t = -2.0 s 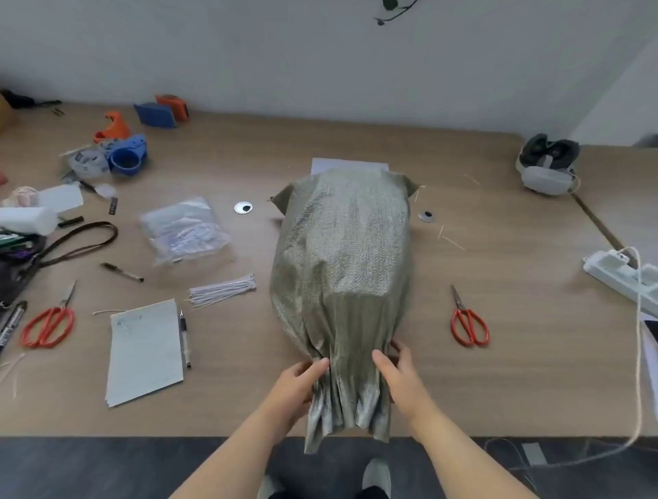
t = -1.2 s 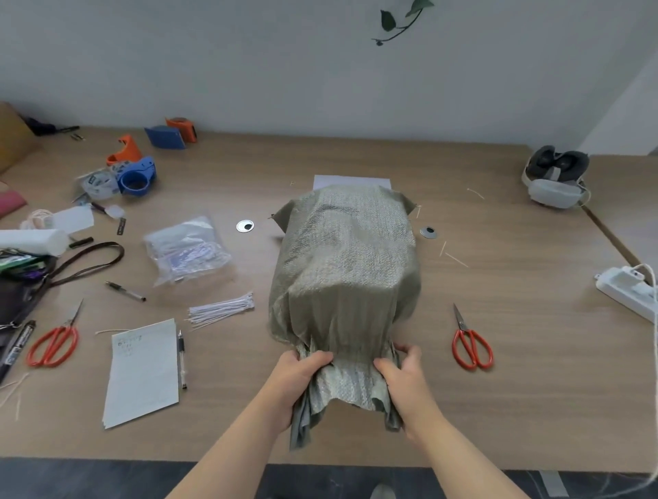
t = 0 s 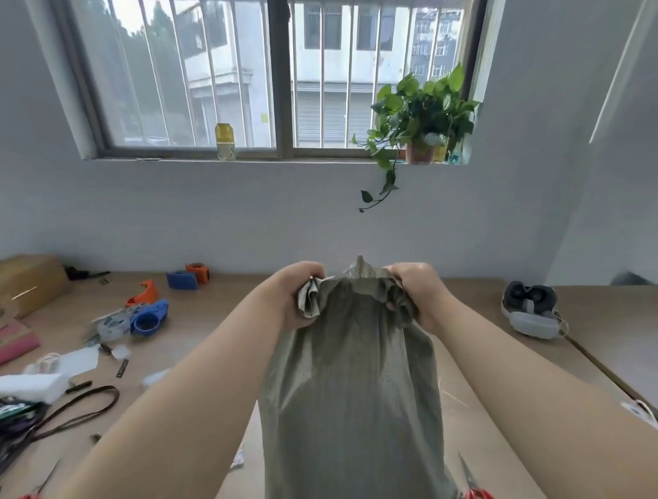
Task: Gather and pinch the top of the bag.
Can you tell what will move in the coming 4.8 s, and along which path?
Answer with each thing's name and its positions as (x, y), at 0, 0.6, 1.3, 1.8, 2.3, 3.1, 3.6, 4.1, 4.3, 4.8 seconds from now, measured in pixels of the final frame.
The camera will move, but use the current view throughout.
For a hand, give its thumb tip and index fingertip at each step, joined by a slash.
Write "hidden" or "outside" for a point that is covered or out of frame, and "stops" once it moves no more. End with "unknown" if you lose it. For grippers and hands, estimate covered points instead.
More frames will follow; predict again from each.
gray-green woven sack: (353, 396) (348, 371) (351, 369) (355, 390) (354, 401) (351, 400) (363, 395) (350, 384) (341, 380) (324, 390)
left hand: (325, 284)/(327, 290) (291, 286)/(295, 273) (331, 258)/(342, 267) (379, 302)/(379, 280) (366, 305)/(376, 288) (368, 274)/(364, 268) (372, 284)/(361, 279) (354, 295)/(357, 278) (335, 290)/(335, 283) (256, 323)/(260, 323)
right hand: (389, 272)/(376, 280) (379, 272)/(379, 279) (380, 256)/(366, 259) (351, 270)/(346, 274) (360, 289)/(354, 273) (327, 311)/(328, 284) (336, 308)/(335, 299) (335, 302)/(331, 295) (323, 294)/(322, 288) (325, 295)/(324, 293)

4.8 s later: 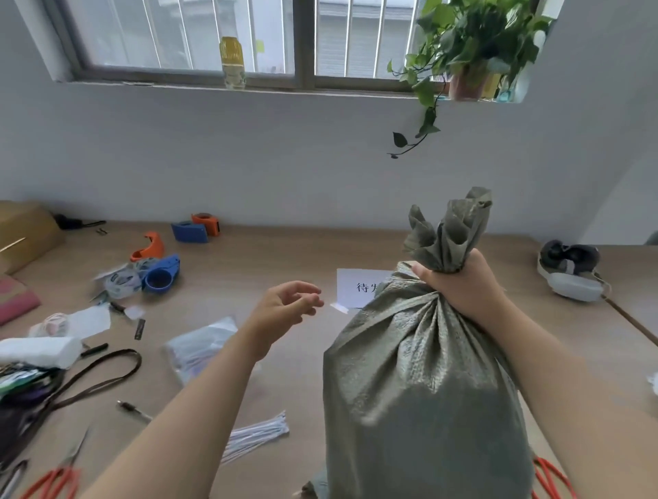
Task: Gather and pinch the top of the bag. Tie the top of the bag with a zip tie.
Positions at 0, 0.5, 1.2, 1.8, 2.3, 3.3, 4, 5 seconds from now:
gray-green woven sack: (425, 386) (413, 380) (408, 373) (412, 381) (413, 385) (429, 361) (437, 373) (443, 374)
white zip tie: hidden hidden hidden (266, 411) (269, 328) hidden hidden (450, 275)
left hand: (316, 297)/(319, 296) (272, 393)/(278, 388) (268, 434)/(271, 428) (258, 423)/(262, 419) (273, 331)/(278, 332) (405, 272)/(416, 294) (433, 310)/(453, 303) (441, 277)/(447, 275)
right hand: (412, 267)/(417, 265) (404, 273)/(411, 275) (401, 278)/(404, 278) (406, 281)/(409, 284) (407, 280)/(409, 283) (410, 272)/(414, 245) (418, 261)/(410, 268) (451, 275)/(445, 271)

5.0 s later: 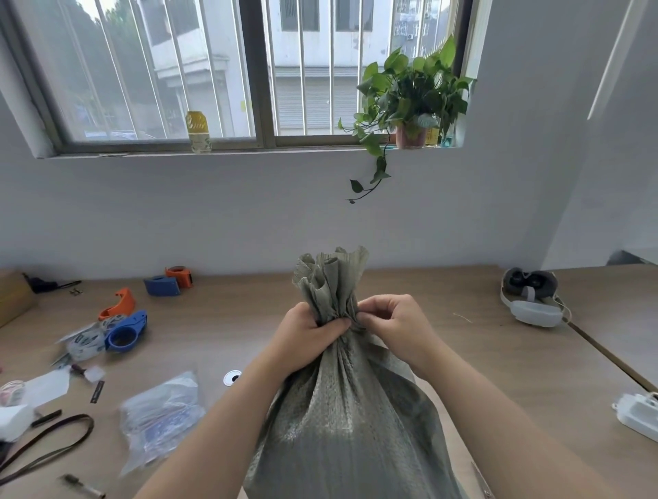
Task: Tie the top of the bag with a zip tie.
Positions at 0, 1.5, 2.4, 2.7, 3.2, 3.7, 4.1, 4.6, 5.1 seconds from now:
white zip tie: (355, 317) (353, 320) (341, 322) (342, 323) (322, 331) (329, 327) (342, 325) (345, 330) (356, 331)
left hand: (346, 320)/(351, 317) (339, 310)/(348, 316) (342, 317)/(350, 326) (342, 320)/(353, 327) (347, 311)/(357, 323) (347, 311)/(359, 332) (344, 310)/(342, 319) (347, 305)/(352, 325) (360, 342)/(354, 329)
right hand: (358, 317)/(351, 314) (361, 312)/(364, 322) (334, 331)/(341, 321) (336, 334)/(342, 321) (320, 341)/(350, 327) (332, 325)/(341, 326) (348, 320)/(353, 326) (352, 328)/(360, 334) (355, 331)/(357, 334)

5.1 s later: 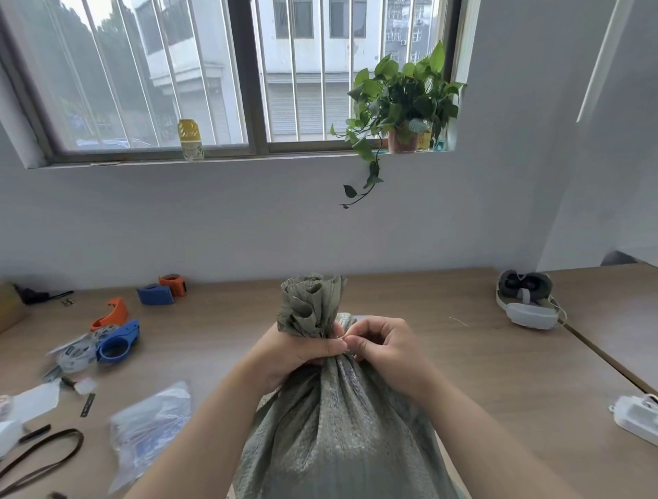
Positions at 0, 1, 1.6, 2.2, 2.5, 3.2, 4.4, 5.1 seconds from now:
gray-green woven sack: (339, 422) (342, 426) (339, 429) (339, 434) (339, 435) (338, 438) stops
left hand: (348, 352)/(342, 339) (342, 325)/(333, 335) (339, 329)/(332, 340) (343, 338)/(336, 341) (343, 338)/(333, 343) (339, 339)/(332, 344) (337, 340)/(330, 348) (344, 344)/(332, 350)
right hand: (344, 340)/(345, 344) (343, 339)/(342, 331) (350, 330)/(346, 328) (346, 336)/(344, 332) (343, 334)/(342, 333) stops

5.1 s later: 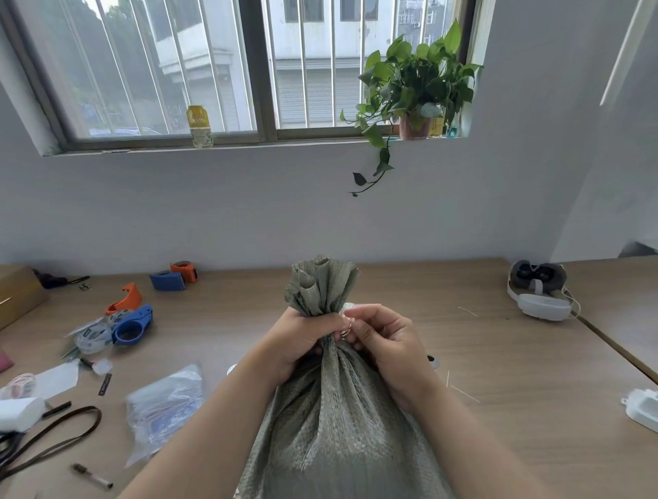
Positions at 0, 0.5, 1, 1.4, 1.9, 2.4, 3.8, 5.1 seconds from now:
white zip tie: (347, 327) (344, 328) (346, 325) (346, 324) (345, 326) (345, 330) (334, 341) (343, 337)
left hand: (352, 329)/(339, 334) (344, 326)/(331, 334) (347, 332)/(337, 335) (347, 333)/(338, 335) (348, 333)/(347, 332) (346, 337)/(337, 339) (338, 306)/(329, 330) (341, 349)/(321, 334)
right hand: (350, 324)/(345, 317) (346, 334)/(347, 325) (346, 330)/(342, 321) (346, 330)/(342, 322) (349, 333)/(341, 322) (350, 335)/(343, 331) (353, 343)/(356, 347) (346, 340)/(347, 347)

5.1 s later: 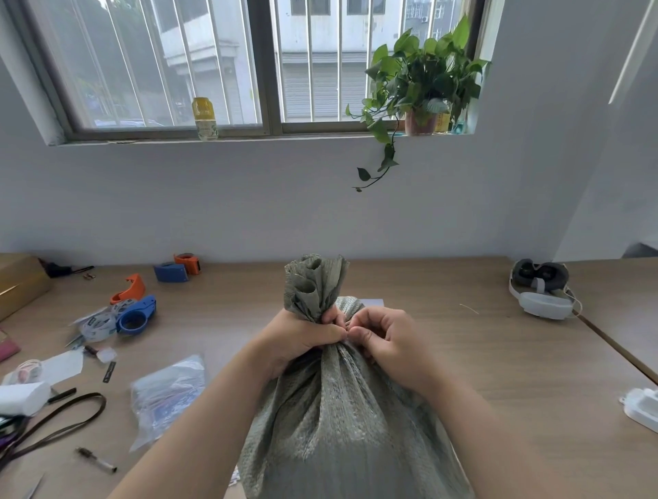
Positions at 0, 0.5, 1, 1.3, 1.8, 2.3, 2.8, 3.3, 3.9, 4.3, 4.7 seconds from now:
gray-green woven sack: (347, 412) (351, 412) (351, 413) (350, 416) (352, 416) (353, 416) (352, 414) (351, 415) (358, 406) (365, 401) (370, 394)
white zip tie: (347, 328) (354, 329) (349, 327) (354, 330) (359, 328) (359, 325) (363, 326) (368, 327) (378, 317) (386, 308) (389, 306)
left hand: (344, 339)/(325, 324) (345, 340)/(327, 327) (349, 336)/(344, 323) (358, 338)/(344, 327) (353, 334)/(349, 326) (356, 329)/(352, 322) (351, 330)/(345, 329) (356, 329)/(351, 327) (358, 326)/(361, 303) (359, 317)/(367, 293) (359, 314)/(369, 292)
right hand: (349, 331)/(351, 338) (371, 327)/(370, 335) (351, 327)/(350, 326) (354, 332)/(362, 340) (368, 327)/(372, 334) (361, 327)/(380, 338) (377, 328)/(398, 339) (380, 327)/(409, 337) (406, 304)/(398, 325) (467, 398)/(458, 411) outside

